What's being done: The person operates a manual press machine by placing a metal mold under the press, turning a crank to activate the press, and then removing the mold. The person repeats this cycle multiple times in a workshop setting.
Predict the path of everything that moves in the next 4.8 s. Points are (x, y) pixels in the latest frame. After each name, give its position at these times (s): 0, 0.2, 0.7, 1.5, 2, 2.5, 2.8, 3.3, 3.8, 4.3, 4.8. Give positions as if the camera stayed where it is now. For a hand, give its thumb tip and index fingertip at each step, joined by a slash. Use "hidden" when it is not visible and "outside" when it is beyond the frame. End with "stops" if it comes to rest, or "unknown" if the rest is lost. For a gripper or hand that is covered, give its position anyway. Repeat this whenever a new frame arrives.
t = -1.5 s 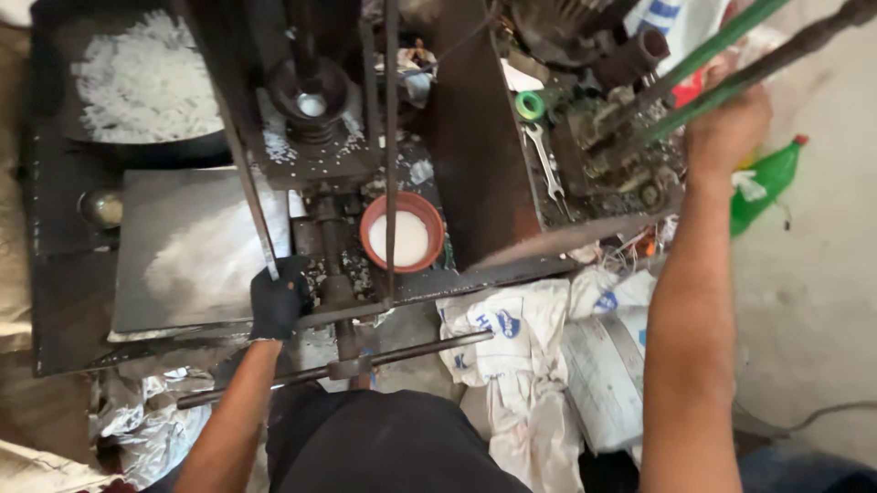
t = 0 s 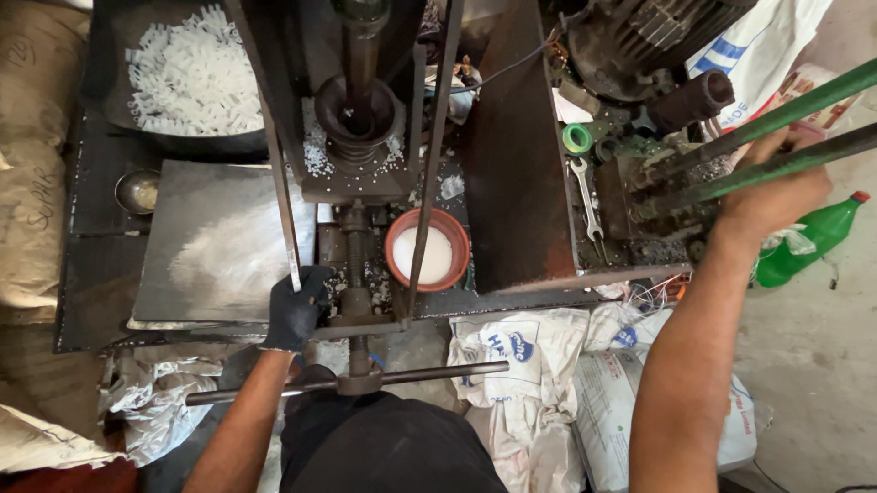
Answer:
metal T-bar crank handle: (359, 382) (359, 382) (359, 382) (359, 382) (357, 372) (366, 380) (373, 382) (390, 387) (354, 381) stops
left hand: (323, 272)/(330, 273) (324, 272)/(332, 273) (322, 273)/(331, 274) (314, 266)/(319, 270) (256, 408)/(248, 385) (255, 403)/(244, 394) (262, 390)/(255, 386) (282, 387)/(280, 379) (192, 279)/(202, 277) (307, 235)/(290, 206) (321, 217)/(305, 189)
right hand: (778, 136)/(774, 143) (782, 133)/(780, 137) (795, 143)/(782, 170) (775, 240)/(765, 258) (788, 244)/(791, 256) (513, 340)/(504, 348) (528, 347)/(513, 357) (239, 424)/(236, 427) (198, 366)/(202, 363) (376, 213)/(377, 210) (366, 216)/(359, 221)

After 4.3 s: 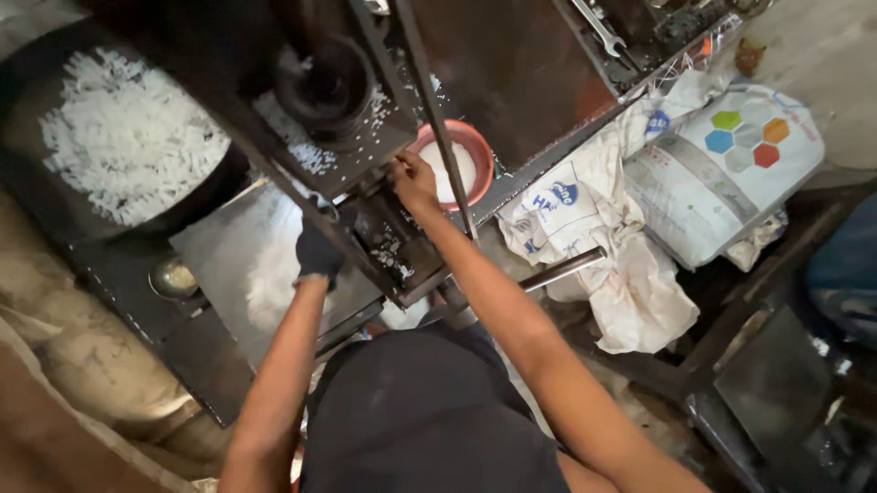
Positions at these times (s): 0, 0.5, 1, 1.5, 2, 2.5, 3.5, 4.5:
rectangular metal mold: hidden hidden (285, 264) (276, 272) (268, 282) (267, 287) (267, 287) (266, 294)
left hand: (348, 220)/(313, 204) (346, 196)/(314, 180) (306, 276)/(257, 274) (296, 290)/(248, 279) (296, 287)/(248, 286) (250, 328)/(263, 321) (327, 240)/(318, 232) (302, 312)/(241, 267)
right hand: (394, 160)/(392, 156) (384, 168)/(381, 177) (379, 166)/(374, 162) (385, 176)/(386, 164) (439, 163)/(444, 155) (294, 319)/(302, 259) (403, 246)/(403, 237) (408, 239)/(411, 232)

